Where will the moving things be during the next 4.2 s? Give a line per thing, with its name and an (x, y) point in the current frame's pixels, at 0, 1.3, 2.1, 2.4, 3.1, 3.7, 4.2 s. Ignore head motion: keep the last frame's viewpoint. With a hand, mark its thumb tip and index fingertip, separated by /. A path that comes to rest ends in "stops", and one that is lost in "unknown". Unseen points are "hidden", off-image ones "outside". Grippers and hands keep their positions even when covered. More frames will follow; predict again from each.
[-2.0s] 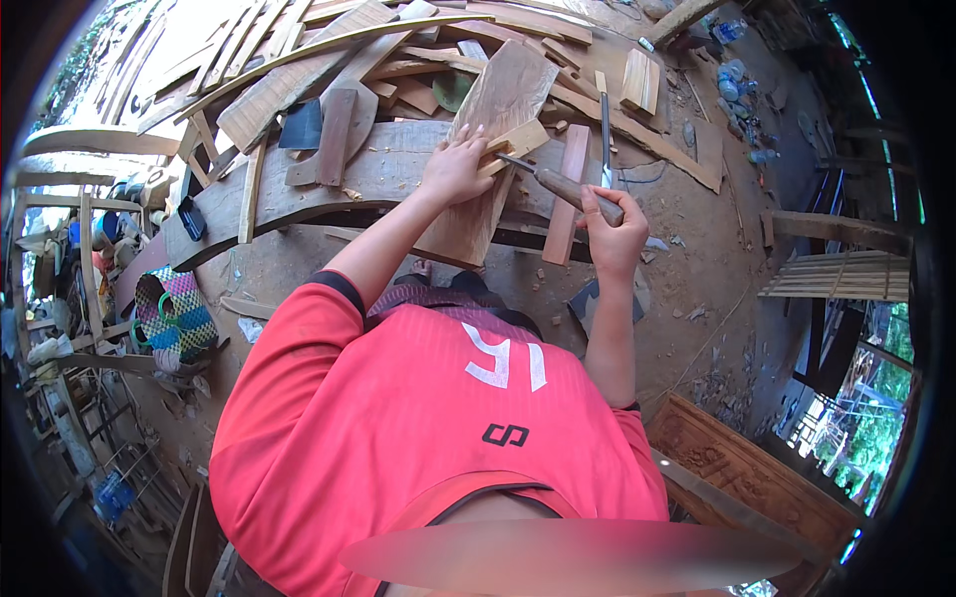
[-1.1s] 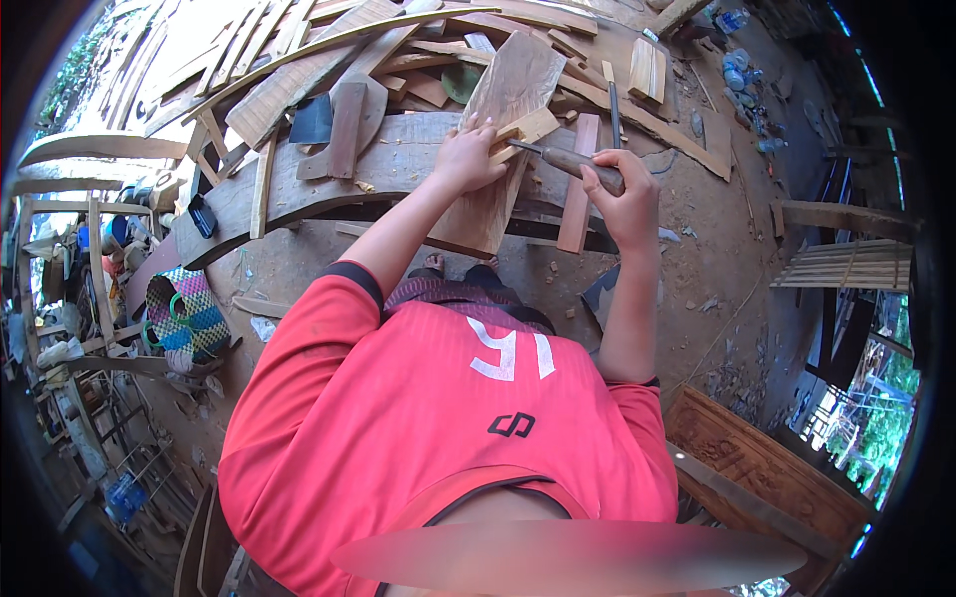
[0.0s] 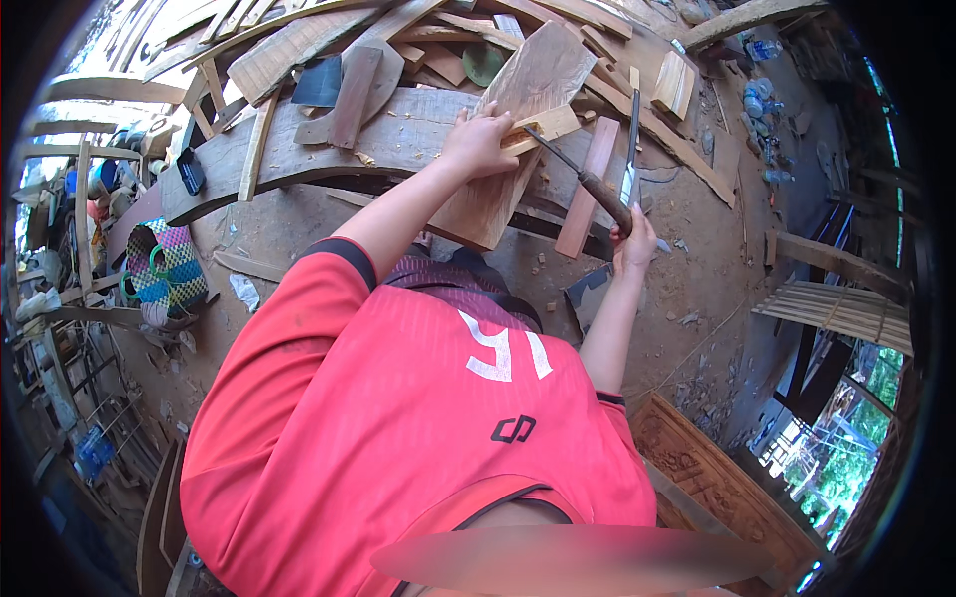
right hand: (637, 205)/(627, 214) (640, 187)/(644, 182) (628, 217)/(621, 213) (631, 210)/(628, 205) (620, 202)/(624, 194) (599, 177)/(624, 167) (614, 187)/(627, 193)

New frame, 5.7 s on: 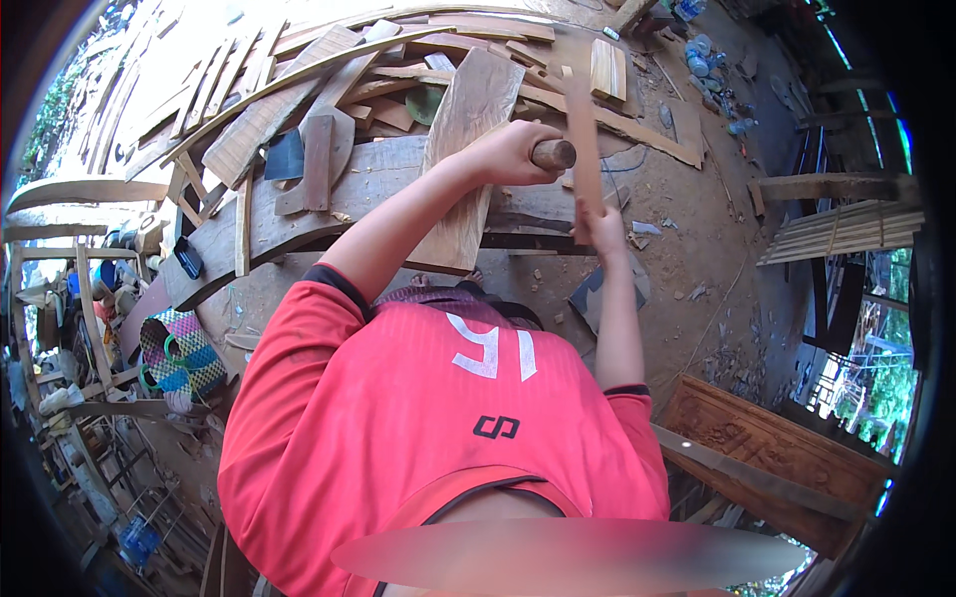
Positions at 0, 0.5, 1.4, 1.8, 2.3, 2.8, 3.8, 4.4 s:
chisel with dark wooden handle: (544, 154) (546, 154) (551, 162) (530, 176) (531, 179) (510, 190) (528, 189) (523, 171)
reddish wooden batten: (584, 142) (633, 158) (655, 208) (552, 201) (545, 197) stops
left hand: (558, 175)/(550, 159) (558, 176)/(553, 158) (564, 185)/(559, 165) (561, 196)/(556, 176) (562, 203)/(557, 181) (466, 192)/(461, 151) (457, 191)/(449, 153) (456, 188)/(448, 152)
right hand: (579, 199)/(581, 213) (629, 246)/(638, 247) (637, 252)/(622, 258) (557, 216)/(550, 235) (599, 196)/(605, 175) (536, 208)/(535, 177) (572, 202)/(558, 193) (564, 173)/(556, 163)

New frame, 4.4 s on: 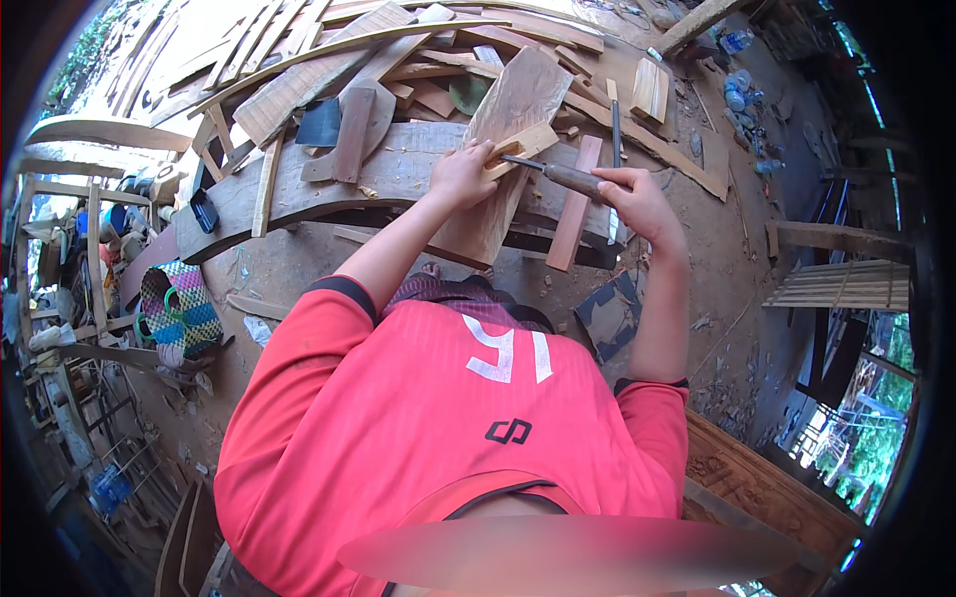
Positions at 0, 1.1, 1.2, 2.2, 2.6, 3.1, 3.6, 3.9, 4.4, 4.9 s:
chisel with dark wooden handle: (563, 176) (563, 215) (564, 217) (615, 234) (590, 229) (599, 206) (568, 169) (543, 135) (540, 102) (541, 101)
light wooden block with a slot: (508, 151) (517, 158) (518, 159) (554, 160) (514, 159) (513, 160) (506, 167) stops
left hand: (490, 182)/(488, 144) (496, 190)/(499, 147) (498, 192)/(500, 148) (509, 171)/(522, 152) (479, 157)/(474, 129) (463, 171)/(477, 138) (455, 167)/(474, 136) (457, 169)/(478, 139) (487, 182)/(479, 144) (488, 181)/(481, 145)
right hand: (604, 185)/(596, 174) (591, 241)/(591, 221) (591, 244)/(592, 222) (638, 277)/(643, 260) (627, 257)/(629, 243) (637, 223)/(645, 218) (600, 182)/(607, 166) (554, 132)/(561, 118) (532, 63)/(547, 62) (546, 50)/(552, 58)

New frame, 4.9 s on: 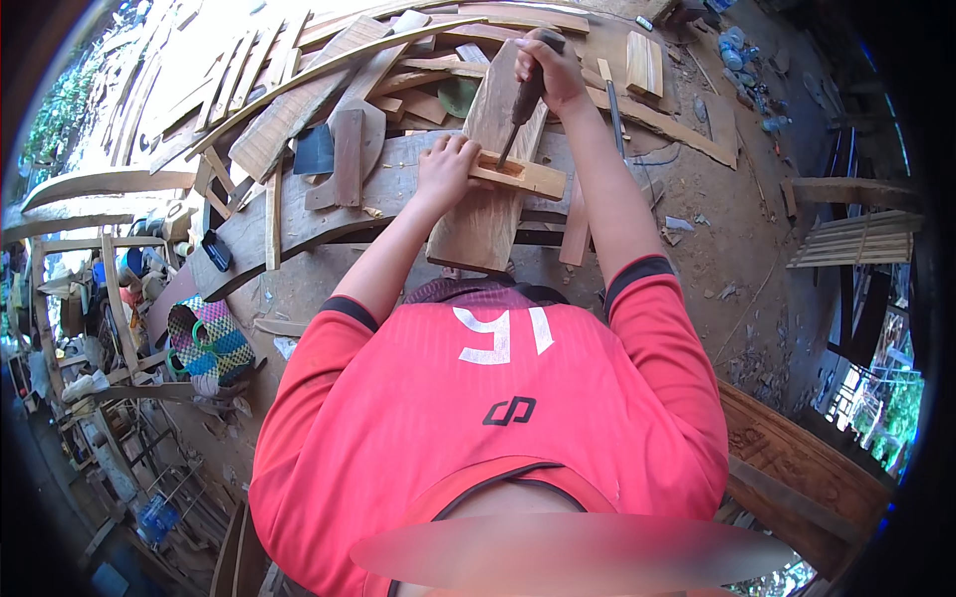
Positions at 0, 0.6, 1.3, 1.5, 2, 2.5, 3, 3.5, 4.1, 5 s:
chisel with dark wooden handle: (526, 99) (541, 156) (493, 89) (507, 87) (573, 144) (557, 152) (542, 147) (507, 123) (509, 133) (505, 114)
reddish wooden batten: (577, 213) (577, 213) (577, 213) (577, 213) (577, 213) (577, 213) (577, 213) (577, 213) (577, 213) (579, 191)
left hand: (488, 185)/(475, 149) (488, 182)/(476, 148) (489, 184)/(475, 150) (490, 184)/(477, 148) (489, 182)/(478, 151) (490, 181)/(477, 148) (492, 179)/(476, 149) (488, 179)/(475, 144) (482, 176)/(476, 142) (543, 122)/(519, 123)
right hand: (521, 45)/(529, 52) (563, 138)/(575, 138) (466, 37)/(472, 45) (491, 30)/(495, 37) (598, 113)/(605, 117) (581, 128)/(590, 131) (565, 127)/(572, 126) (492, 97)/(500, 96) (501, 101)/(506, 104) (556, 232)/(595, 213)

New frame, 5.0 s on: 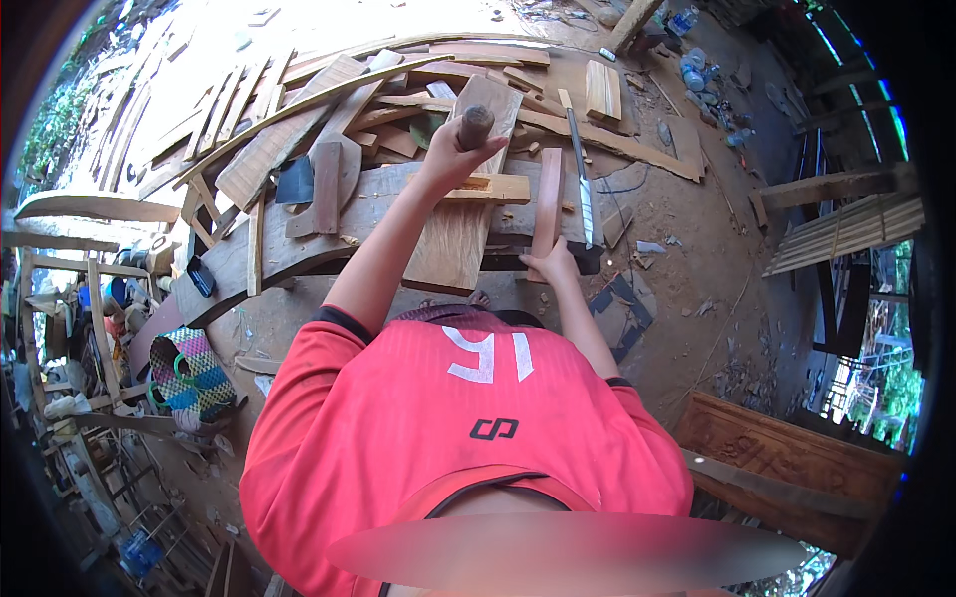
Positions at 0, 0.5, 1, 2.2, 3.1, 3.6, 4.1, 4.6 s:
chisel with dark wooden handle: (469, 139) (476, 132) (475, 130) (445, 132) (457, 129) (456, 126) (454, 128) (480, 124)
reddish wooden batten: (545, 213) (633, 127) (672, 98) (621, 121) (745, 128) (607, 156) (551, 209) (540, 219)
left hand: (504, 144)/(483, 146) (512, 138)/(497, 132) (507, 137)/(493, 134) (483, 129)/(464, 140) (491, 132)/(471, 140) (494, 131)/(469, 133) (490, 134)/(465, 138) (501, 144)/(492, 127)
right hand: (525, 256)/(563, 235) (594, 192)/(622, 179) (615, 195)/(645, 140) (609, 243)/(639, 198) (640, 197)/(682, 164) (583, 215)/(604, 199) (541, 234)/(569, 226) (462, 114)/(468, 96)

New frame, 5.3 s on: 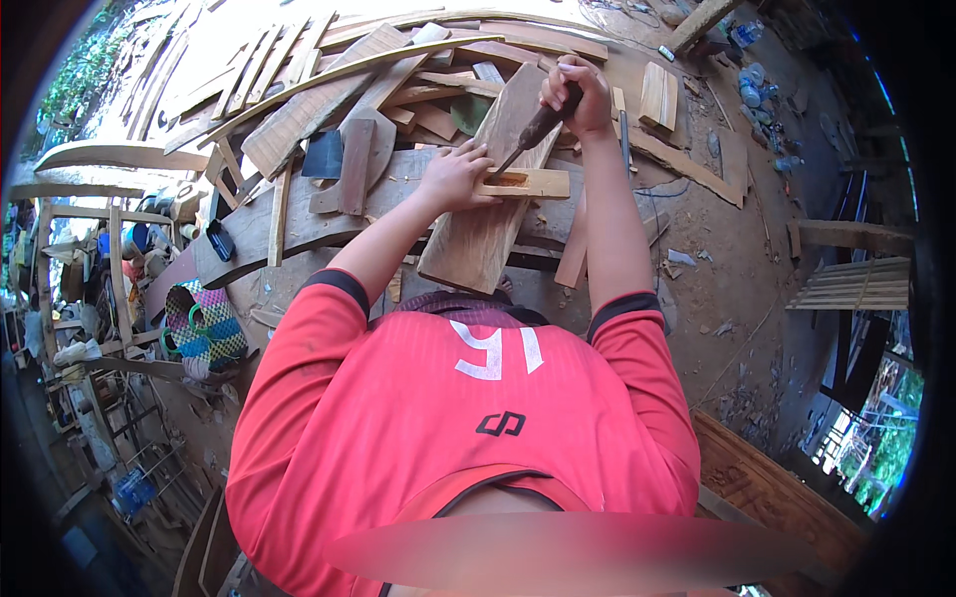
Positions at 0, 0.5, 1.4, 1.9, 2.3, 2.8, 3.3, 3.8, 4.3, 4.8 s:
chisel with dark wooden handle: (538, 127) (538, 122) (566, 193) (531, 165) (509, 148) (492, 106) (567, 153) (578, 216) (598, 204) (577, 195)
light wooden block with a slot: (509, 182) (513, 185) (514, 172) (513, 176) (511, 176) (513, 178) (516, 175) (510, 178) (313, 152) (303, 174)
left hand: (494, 202)/(490, 162) (497, 204)/(492, 164) (504, 194)/(490, 155) (504, 197)/(495, 156) (503, 199)/(493, 161) (503, 200)/(491, 165) (504, 199)/(493, 164) (495, 196)/(478, 165) (331, 161)/(314, 177) (364, 183)/(330, 161)
right hand: (566, 67)/(566, 81) (577, 61)/(574, 73) (630, 190)/(626, 191) (574, 135)/(571, 152) (515, 109)/(514, 125) (471, 38)/(472, 52) (633, 117)/(627, 129) (630, 231)/(614, 229) (617, 228)/(594, 227) (562, 215)/(582, 209)

